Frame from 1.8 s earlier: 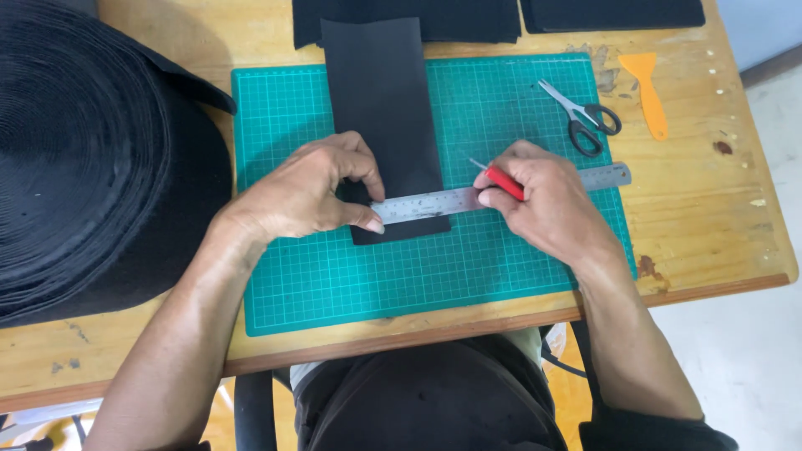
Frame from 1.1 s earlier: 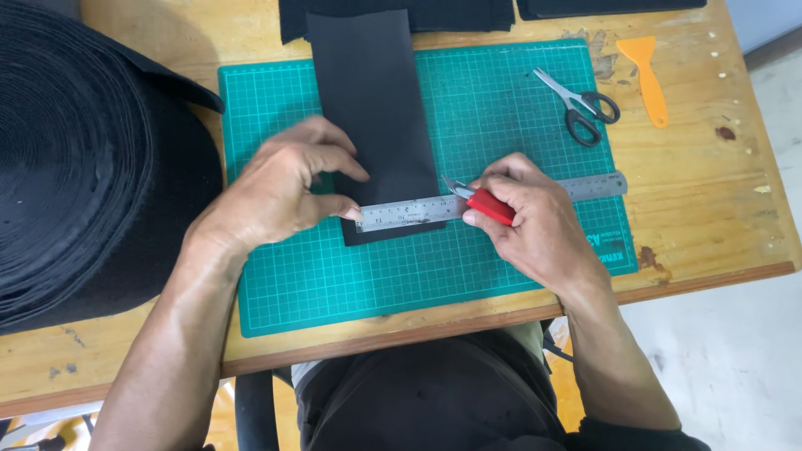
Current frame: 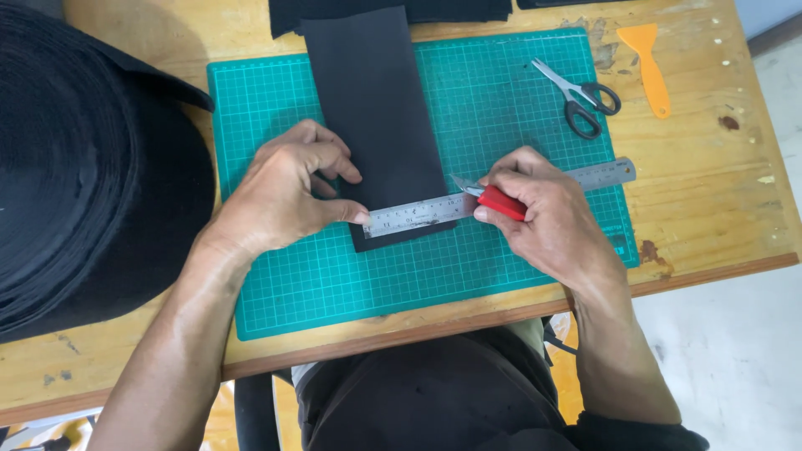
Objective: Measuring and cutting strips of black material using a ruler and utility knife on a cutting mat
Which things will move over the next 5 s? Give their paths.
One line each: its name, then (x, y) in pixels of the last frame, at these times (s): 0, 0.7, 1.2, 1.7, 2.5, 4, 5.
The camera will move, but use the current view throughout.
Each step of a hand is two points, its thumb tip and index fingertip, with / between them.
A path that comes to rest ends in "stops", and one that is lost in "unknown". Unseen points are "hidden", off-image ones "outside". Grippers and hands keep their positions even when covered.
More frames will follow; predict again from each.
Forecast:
red utility knife: (504, 203) (506, 218) stops
right hand: (478, 210)/(477, 200) (482, 216)/(478, 200) (488, 212)/(477, 196) (496, 213)/(476, 197) (499, 216)/(476, 197) (500, 212)/(478, 193) (491, 214)/(482, 188)

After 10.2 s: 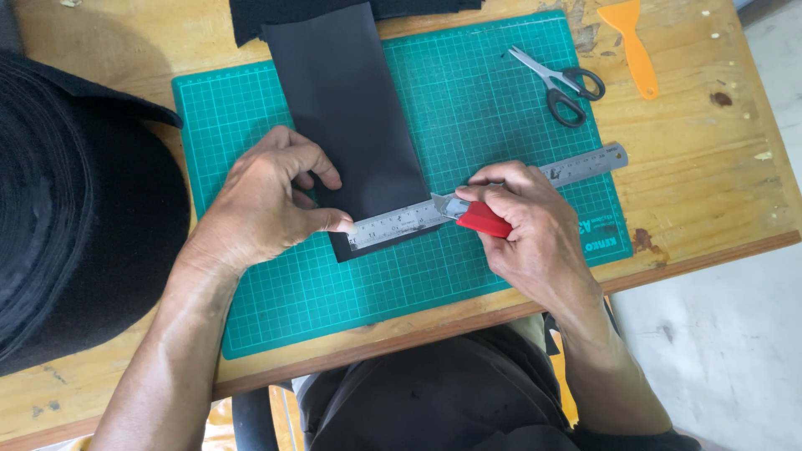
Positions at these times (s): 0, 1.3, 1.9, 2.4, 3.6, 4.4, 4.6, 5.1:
steel ruler: (489, 195) (488, 197) (486, 198) (484, 198) (467, 198) (467, 199) (465, 199) (460, 201)
red utility knife: (485, 219) (484, 222) (483, 221) (427, 334) (376, 337) (374, 337) stops
left hand: (351, 231)/(337, 192) (351, 233)/(365, 235) (344, 236)/(367, 233) (344, 234)/(367, 232) (325, 243)/(361, 234) stops
right hand: (470, 214)/(461, 192) (467, 213)/(459, 192) (470, 214)/(461, 189) (411, 313)/(404, 291) (365, 313)/(359, 280) stops

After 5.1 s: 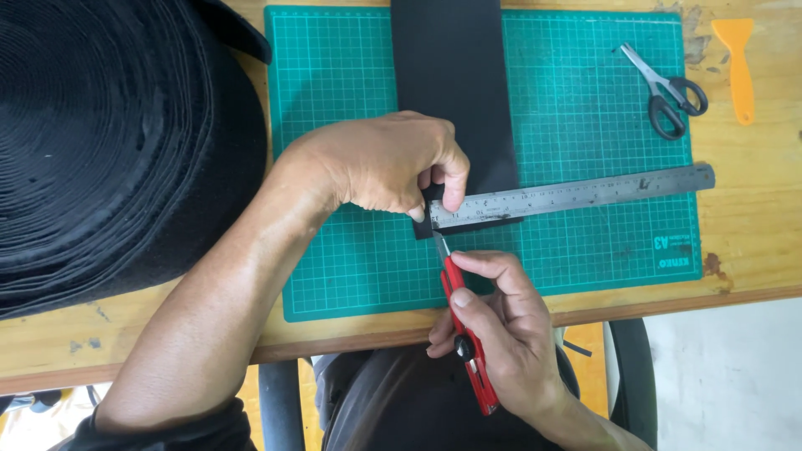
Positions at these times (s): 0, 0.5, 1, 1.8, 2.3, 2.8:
steel ruler: (573, 195) (572, 195) (573, 195) (575, 196) (579, 194) (594, 194)
red utility knife: (464, 322) (462, 321) (463, 323) (465, 323) (470, 323) (614, 192)
left hand: (416, 217)/(447, 212) (417, 217)/(448, 211) (418, 218)/(449, 211) (421, 218)/(452, 211) (429, 220)/(453, 210) (445, 214)/(446, 207)
right hand: (459, 297)/(452, 263) (457, 295)/(451, 260) (454, 291)/(447, 261) (460, 279)/(457, 262) (463, 289)/(460, 264) (567, 204)/(594, 167)

